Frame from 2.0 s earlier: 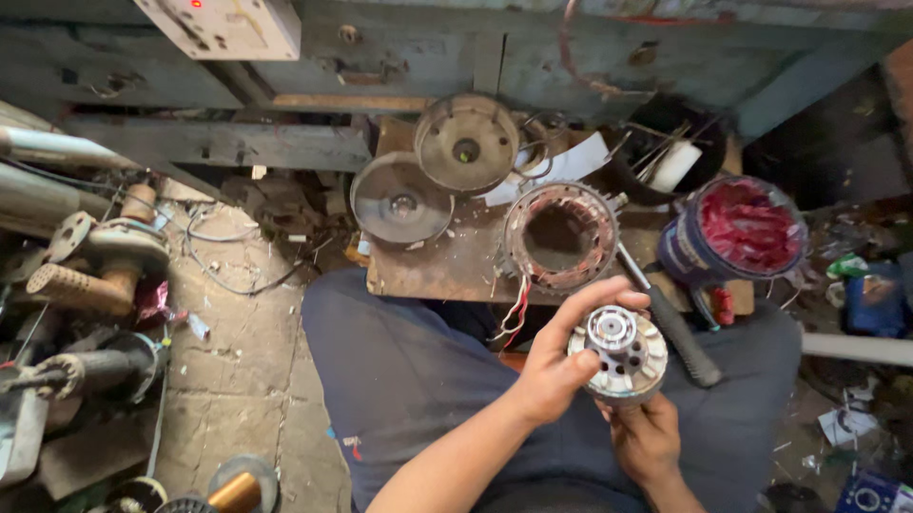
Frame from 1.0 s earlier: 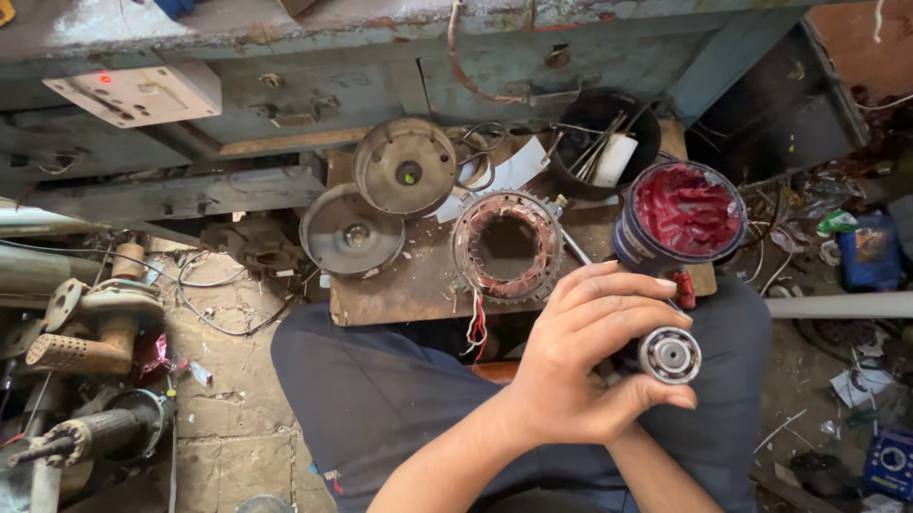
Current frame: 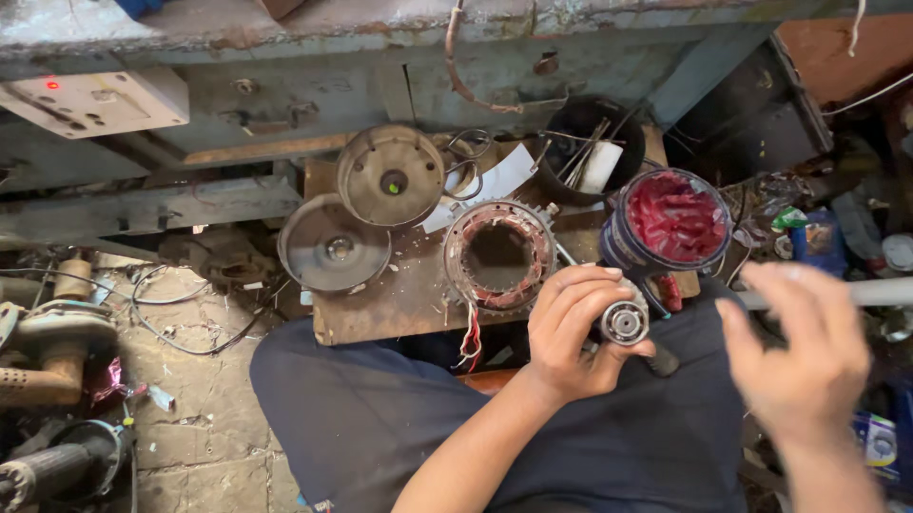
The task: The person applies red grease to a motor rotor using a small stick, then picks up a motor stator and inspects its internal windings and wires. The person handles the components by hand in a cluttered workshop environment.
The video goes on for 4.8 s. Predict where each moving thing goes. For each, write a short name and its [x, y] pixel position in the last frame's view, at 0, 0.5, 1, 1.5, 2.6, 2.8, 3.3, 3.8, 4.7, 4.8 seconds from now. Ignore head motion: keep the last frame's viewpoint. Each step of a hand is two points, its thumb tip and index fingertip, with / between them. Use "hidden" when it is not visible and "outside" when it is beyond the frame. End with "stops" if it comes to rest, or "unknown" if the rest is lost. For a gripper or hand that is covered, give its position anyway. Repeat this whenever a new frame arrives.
metal motor rotor with shaft and bearings: [619, 321] [624, 308] [614, 304] [615, 308] [615, 291] [614, 285] [606, 274] [611, 282] stops
blue tub of red grease: [666, 224] [666, 224] [663, 215] [658, 213] [647, 204] stops
left hand: [664, 342]/[625, 290] [663, 329]/[624, 278] [658, 324]/[615, 274] [658, 330]/[616, 280] [634, 299]/[600, 273] [636, 293]/[585, 262] [620, 287]/[597, 218] [624, 294]/[587, 241] [637, 293]/[592, 252] [626, 294]/[593, 228]
right hand: [728, 305]/[752, 277] [695, 281]/[713, 217] [697, 269]/[720, 234] [691, 272]/[703, 231] [666, 328]/[687, 288] [665, 305]/[662, 270] [703, 310]/[648, 269] [649, 333]/[663, 264] [656, 326]/[635, 260] [661, 323]/[638, 263]

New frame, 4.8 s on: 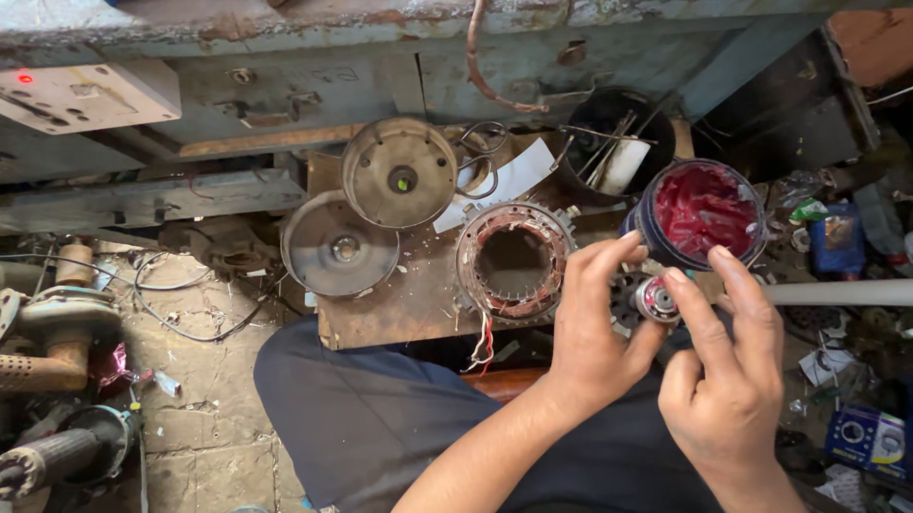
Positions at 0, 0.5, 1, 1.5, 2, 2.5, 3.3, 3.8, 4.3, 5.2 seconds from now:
left hand: [660, 309]/[629, 240] [654, 295]/[609, 273] [657, 312]/[644, 242] [666, 314]/[632, 256] [664, 318]/[657, 256] [669, 315]/[636, 277] [658, 314]/[651, 272] [661, 316]/[666, 267] [654, 315]/[653, 277] [660, 309]/[609, 229]
right hand: [698, 344]/[677, 278] [702, 355]/[716, 269] [767, 322]/[737, 282] [752, 282]/[744, 214] [753, 274]/[768, 223] [691, 330]/[697, 292] [699, 352]/[691, 293] [768, 328]/[700, 285] [693, 338]/[664, 284] [717, 353]/[703, 303]

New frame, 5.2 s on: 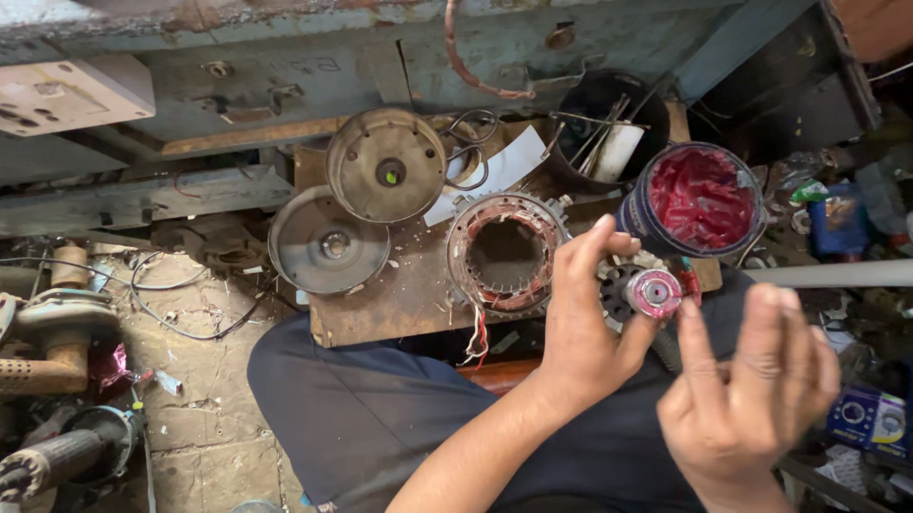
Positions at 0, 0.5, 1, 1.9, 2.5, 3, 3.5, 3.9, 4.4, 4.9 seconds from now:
metal motor rotor with shaft and bearings: [641, 292] [643, 299] [650, 292] [650, 292] [652, 298] [657, 297] [655, 295] [662, 294] [666, 300] [664, 304]
left hand: [657, 299]/[603, 218] [654, 303]/[644, 269] [654, 298]/[647, 267] [658, 303]/[629, 273] [659, 306]/[627, 282] [665, 313]/[657, 267] [660, 306]/[647, 274] [663, 301]/[645, 278] [665, 314]/[667, 254] [684, 332]/[677, 272]
right hand: [715, 343]/[700, 293] [692, 338]/[665, 268] [684, 322]/[636, 292] [730, 345]/[719, 298] [696, 328]/[659, 272] [725, 332]/[707, 296] [752, 339]/[728, 279] [701, 340]/[655, 287] [741, 330]/[698, 286] [625, 324]/[681, 264]

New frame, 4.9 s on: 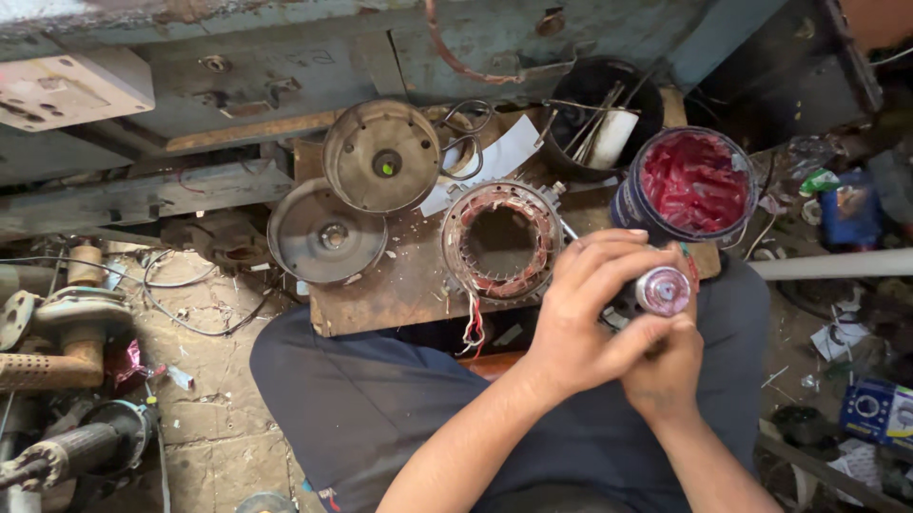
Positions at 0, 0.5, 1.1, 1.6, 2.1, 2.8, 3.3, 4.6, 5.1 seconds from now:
metal motor rotor with shaft and bearings: [652, 292] [677, 391] [698, 473] [680, 398] [649, 306] [652, 292] [659, 289] [661, 293] [668, 300]
left hand: [669, 320]/[660, 259] [737, 440]/[705, 358] outside/[727, 446] [734, 468]/[707, 370] [681, 328]/[658, 269] [660, 306]/[663, 262] [681, 319]/[670, 242] [662, 301]/[645, 271] [666, 307]/[656, 279]
right hand: [616, 313]/[672, 252] [675, 355]/[637, 307] [627, 355]/[627, 309] [607, 355]/[623, 306] [657, 341]/[702, 292] [623, 333]/[652, 300] [709, 315]/[723, 284] [736, 334]/[702, 282] [705, 352]/[703, 285]

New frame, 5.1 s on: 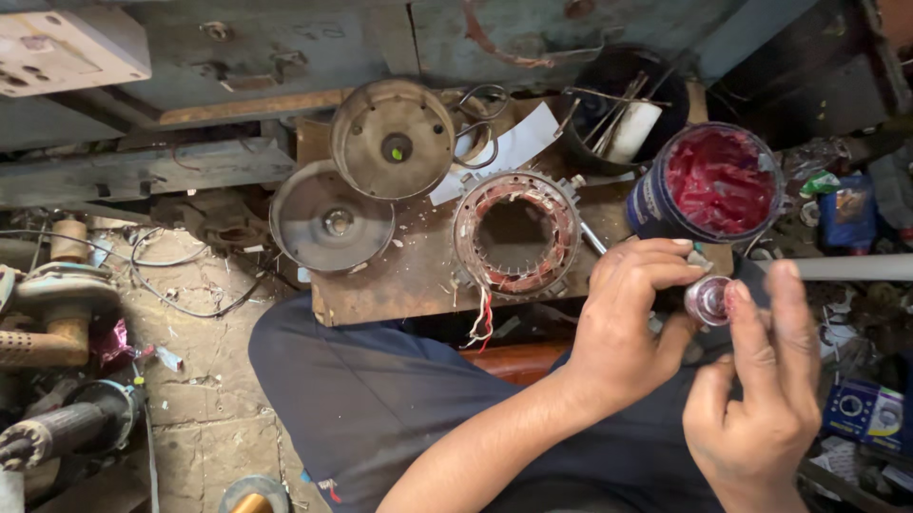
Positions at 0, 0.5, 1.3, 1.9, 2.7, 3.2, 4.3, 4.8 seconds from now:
metal motor rotor with shaft and bearings: [698, 299] [679, 285] [689, 291] [681, 282] [677, 283] [679, 286] stops
left hand: [693, 306]/[689, 277] [677, 302]/[686, 254] [686, 308]/[697, 256] [680, 296]/[686, 252] [677, 298]/[679, 255] [680, 301]/[678, 259] [677, 298]/[684, 260] [674, 301]/[670, 250]
right hand: [731, 353]/[736, 285] [738, 378]/[770, 296] [757, 375]/[773, 304] [748, 357]/[739, 289] [780, 221]/[753, 193] [762, 237]/[790, 179] [733, 313]/[709, 260] [723, 347]/[716, 285]

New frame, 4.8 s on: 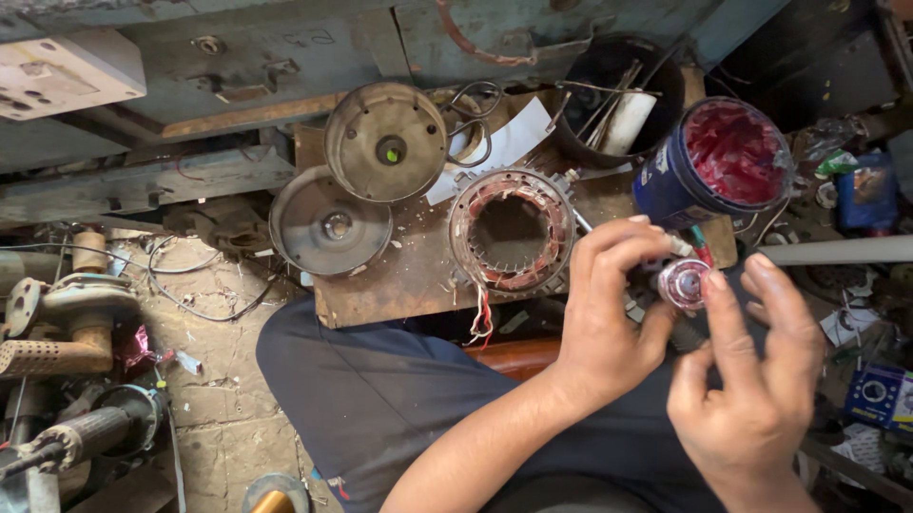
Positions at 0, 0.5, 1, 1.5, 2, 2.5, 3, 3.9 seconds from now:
metal motor rotor with shaft and bearings: [673, 284] [664, 278] [671, 280] [667, 278] [667, 282] [673, 282] [664, 277] [493, 315]
left hand: [668, 295]/[660, 244] [663, 288]/[651, 256] [671, 294]/[668, 254] [670, 291]/[656, 246] [672, 293]/[664, 256] [672, 295]/[666, 255] [667, 297]/[657, 241] [435, 284]/[520, 252]
right hand: [720, 341]/[709, 278] [698, 351]/[708, 274] [740, 353]/[739, 282] [735, 353]/[739, 279] [722, 338]/[726, 262] [730, 356]/[702, 310] [782, 339]/[763, 293] [555, 347]/[573, 296]

